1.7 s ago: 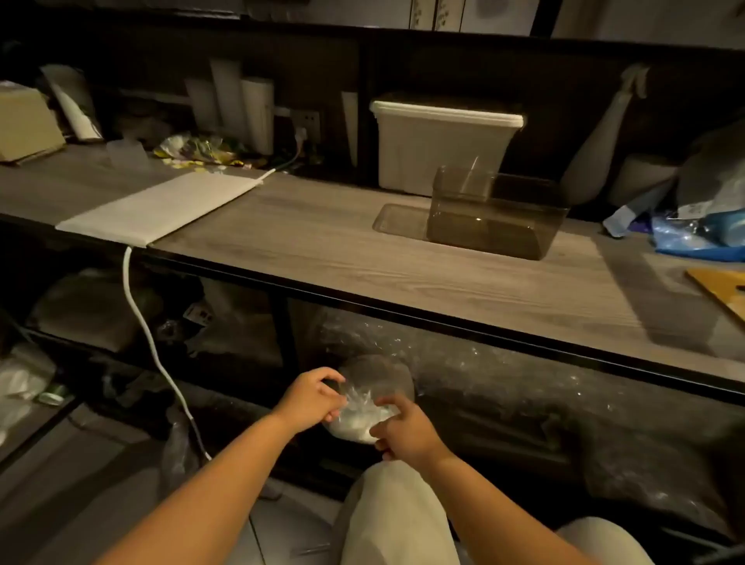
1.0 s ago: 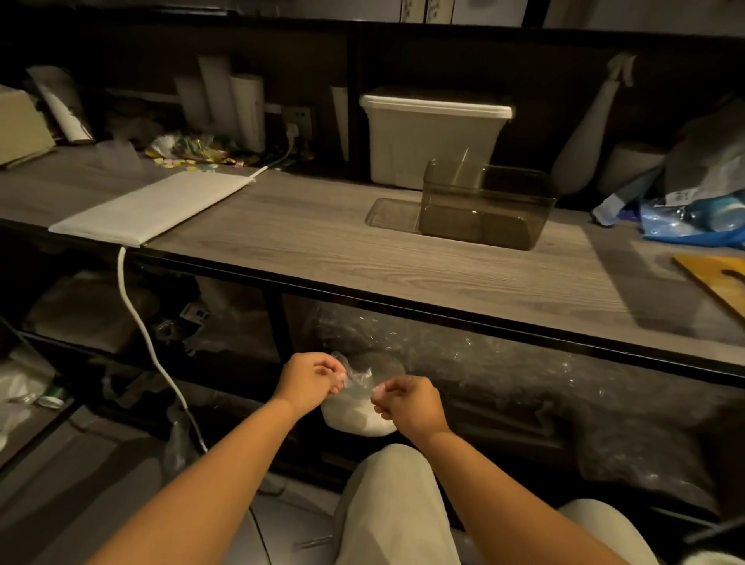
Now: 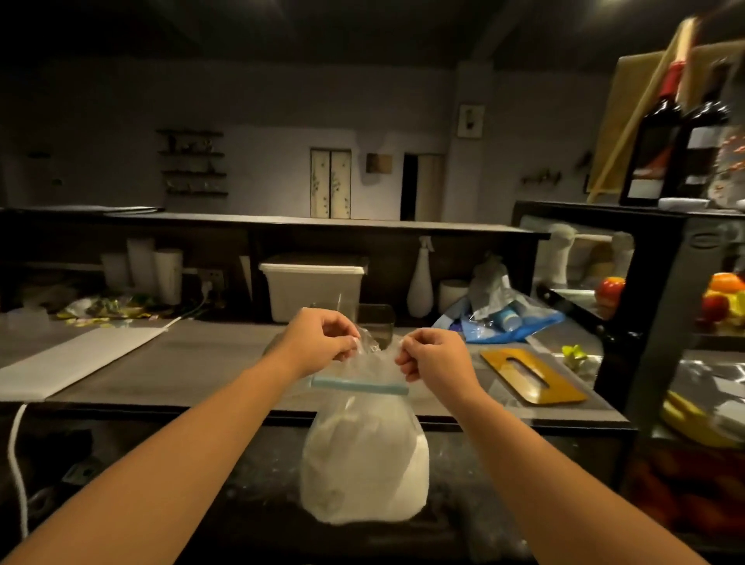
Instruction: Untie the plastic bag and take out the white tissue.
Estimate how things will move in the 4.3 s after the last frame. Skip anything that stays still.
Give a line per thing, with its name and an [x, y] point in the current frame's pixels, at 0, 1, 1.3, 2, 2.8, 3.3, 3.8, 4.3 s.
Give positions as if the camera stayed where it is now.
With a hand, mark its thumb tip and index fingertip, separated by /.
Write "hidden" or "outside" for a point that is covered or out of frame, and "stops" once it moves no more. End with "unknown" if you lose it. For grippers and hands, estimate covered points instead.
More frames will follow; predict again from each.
clear plastic bag of tissues: [364, 448] [446, 318] [449, 336] [431, 341] [429, 332] [427, 332] [429, 333] [426, 319]
light blue sealing clip: [359, 386] [437, 294] [441, 324] [416, 330] [424, 309] [424, 313] [424, 313] [419, 298]
left hand: [351, 342]/[356, 340] [425, 271]/[429, 268] [422, 305]/[426, 299] [407, 344]/[403, 331] [416, 304]/[417, 304] [415, 308]/[417, 307] [414, 309]/[416, 310] [407, 301]/[407, 298]
right hand: [409, 341]/[397, 352] [472, 269]/[462, 273] [475, 311]/[470, 308] [432, 318]/[422, 313] [420, 310]/[421, 308] [421, 314]/[423, 312] [421, 317]/[425, 313] [423, 304]/[421, 301]

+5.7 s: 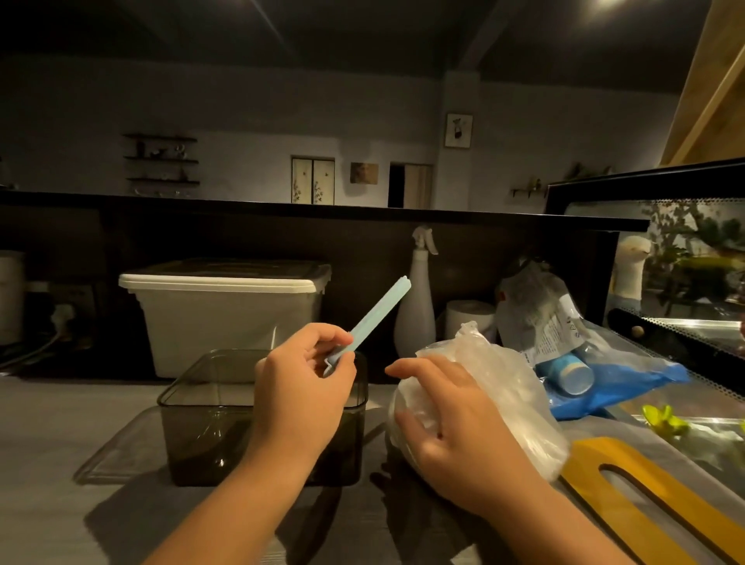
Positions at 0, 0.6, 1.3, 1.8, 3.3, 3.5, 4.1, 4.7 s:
clear plastic bag of tissues: [489, 394] [504, 395] [487, 438] [465, 435] [454, 412] [450, 420] stops
left hand: [354, 356]/[356, 340] [407, 382]/[411, 364] [435, 412]/[441, 426] [423, 428]/[440, 384] [388, 422]/[388, 355] [385, 405]/[373, 302] [434, 428]/[421, 348] [415, 428]/[429, 384]
right hand: [387, 407]/[376, 360] [401, 406]/[392, 379] [462, 378]/[465, 343] [451, 383]/[447, 372] [419, 420]/[445, 332] [444, 375]/[454, 362] [429, 365]/[425, 362] [441, 377]/[426, 356]

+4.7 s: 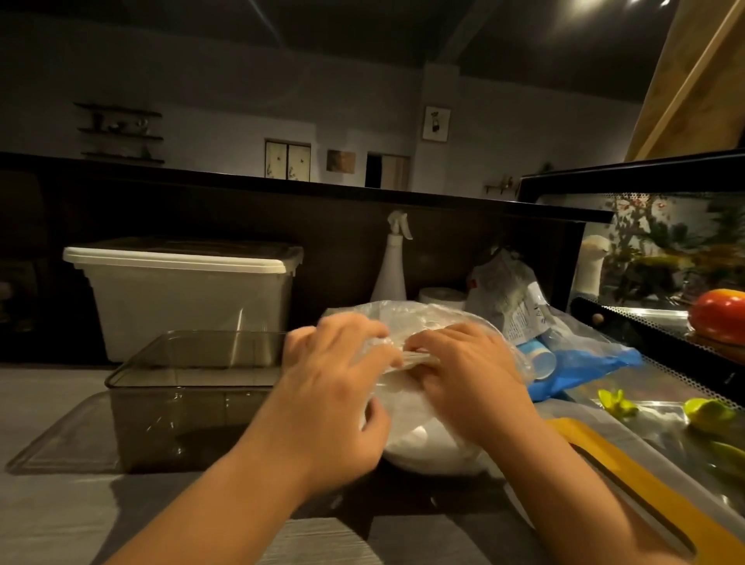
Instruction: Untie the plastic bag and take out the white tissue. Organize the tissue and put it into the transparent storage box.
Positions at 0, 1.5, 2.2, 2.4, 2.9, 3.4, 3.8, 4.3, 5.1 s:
clear plastic bag of tissues: [421, 402] [423, 392] [419, 395] [414, 407] [430, 416] stops
stack of white tissues: [410, 359] [400, 374] [393, 373] [398, 359] [409, 325] [320, 256] [308, 324] [303, 328] [297, 329]
left hand: [384, 407]/[400, 363] [375, 427]/[334, 442] [376, 408]/[357, 425] [378, 396]/[376, 362] [389, 373]/[367, 297] [266, 250]/[291, 239] [323, 330]/[331, 308] [330, 355]/[326, 335] [320, 355]/[318, 322]
right hand: [412, 358]/[398, 337] [391, 387]/[378, 357] [405, 369]/[371, 340] [422, 353]/[384, 315] [413, 303]/[414, 300] [346, 226]/[351, 223] [339, 297]/[343, 291] [368, 323]/[374, 291] [406, 323]/[388, 320]

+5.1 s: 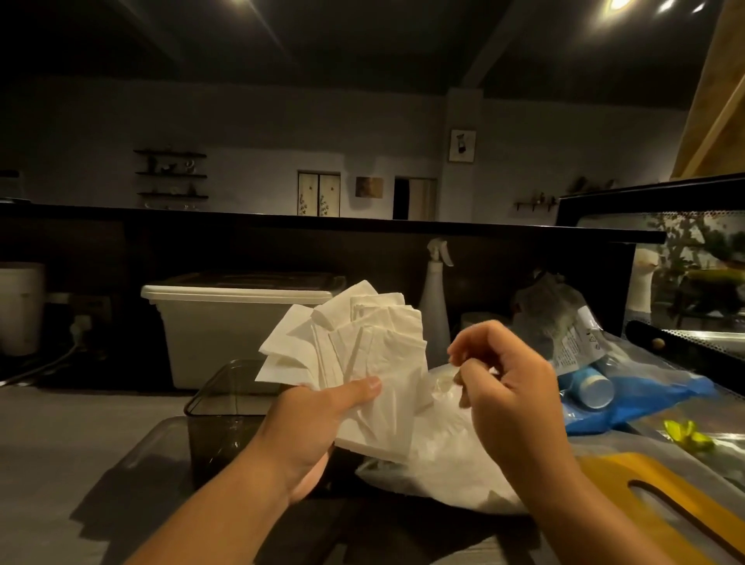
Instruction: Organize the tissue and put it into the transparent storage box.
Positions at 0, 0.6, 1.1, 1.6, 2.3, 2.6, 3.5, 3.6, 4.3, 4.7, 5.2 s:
stack of white tissues: [355, 361] [367, 373] [360, 379] [374, 392] [375, 389] [375, 385] [379, 385] [377, 386] [377, 392] stops
left hand: [379, 386]/[374, 354] [380, 376]/[387, 355] [373, 368]/[378, 351] [372, 373]/[390, 356] [395, 402]/[396, 370] [373, 363]/[389, 347] [399, 401]/[392, 366] [395, 400]/[386, 366] [403, 401]/[399, 370] [377, 372]/[386, 359] [354, 406]/[382, 378]
right hand: [461, 355]/[444, 353] [404, 380]/[415, 372] [404, 376]/[420, 347] [415, 379]/[429, 351] [398, 384]/[414, 352] [411, 373]/[414, 368] [415, 369]/[428, 355] [405, 378]/[429, 346] [410, 379]/[415, 373] [428, 365]/[429, 358] [447, 380]/[442, 377]

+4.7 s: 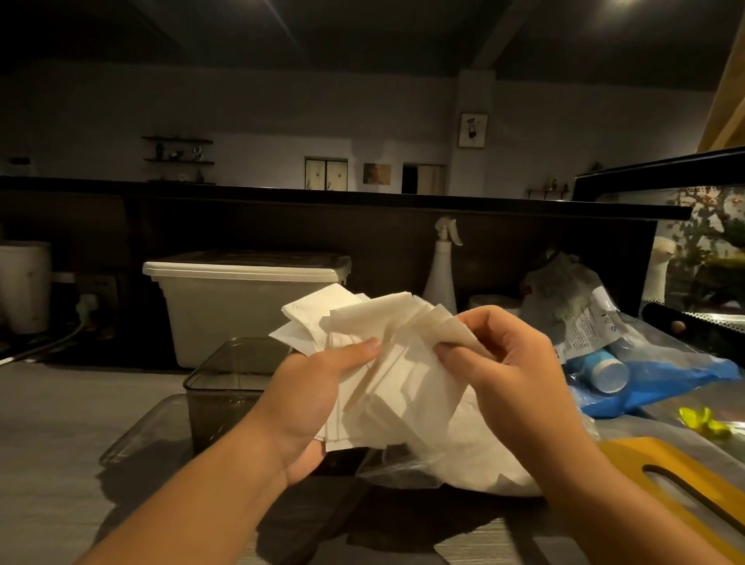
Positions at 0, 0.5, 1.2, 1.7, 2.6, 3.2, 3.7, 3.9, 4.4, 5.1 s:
stack of white tissues: [384, 363] [386, 369] [386, 388] [384, 395] [397, 380] [398, 387] [395, 383] [395, 384] [392, 374] [382, 369]
left hand: [381, 345]/[390, 334] [357, 381]/[386, 353] [351, 335]/[393, 327] [360, 340]/[404, 337] [396, 380]/[424, 354] [410, 383]/[427, 363] [406, 381]/[419, 362] [406, 385]/[420, 363] [365, 322]/[393, 318] [409, 393]/[410, 347]
right hand: [434, 340]/[436, 332] [455, 353]/[450, 351] [425, 378]/[423, 355] [397, 377]/[406, 349] [428, 337]/[442, 317] [428, 341]/[426, 334] [420, 358]/[423, 338] [425, 365]/[426, 329] [451, 362]/[445, 327] [403, 361]/[428, 316]

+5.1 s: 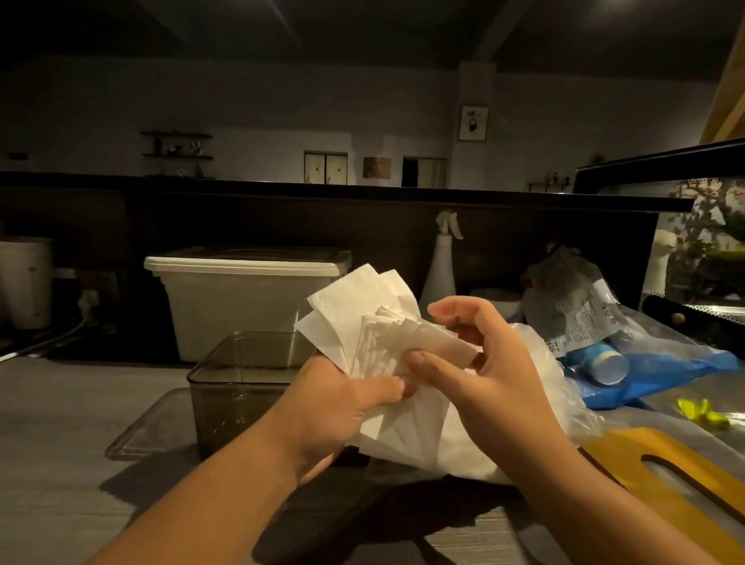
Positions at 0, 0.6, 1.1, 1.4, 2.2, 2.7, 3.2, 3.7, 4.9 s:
stack of white tissues: [384, 361] [382, 358] [403, 375] [409, 375] [411, 359] [408, 374] [416, 369] [406, 379] [288, 495]
left hand: [410, 384]/[412, 339] [357, 305]/[393, 304] [372, 356]/[403, 340] [387, 406]/[430, 360] [372, 332]/[399, 322] [373, 318]/[417, 318] [366, 325]/[397, 325] [424, 393]/[425, 339] [259, 545]/[269, 404]
right hand: [405, 353]/[429, 309] [404, 352]/[424, 332] [415, 356]/[431, 335] [419, 349]/[428, 325] [453, 339]/[458, 315] [435, 353]/[437, 326] [453, 348]/[455, 324] [417, 362]/[422, 323] [300, 535]/[320, 435]

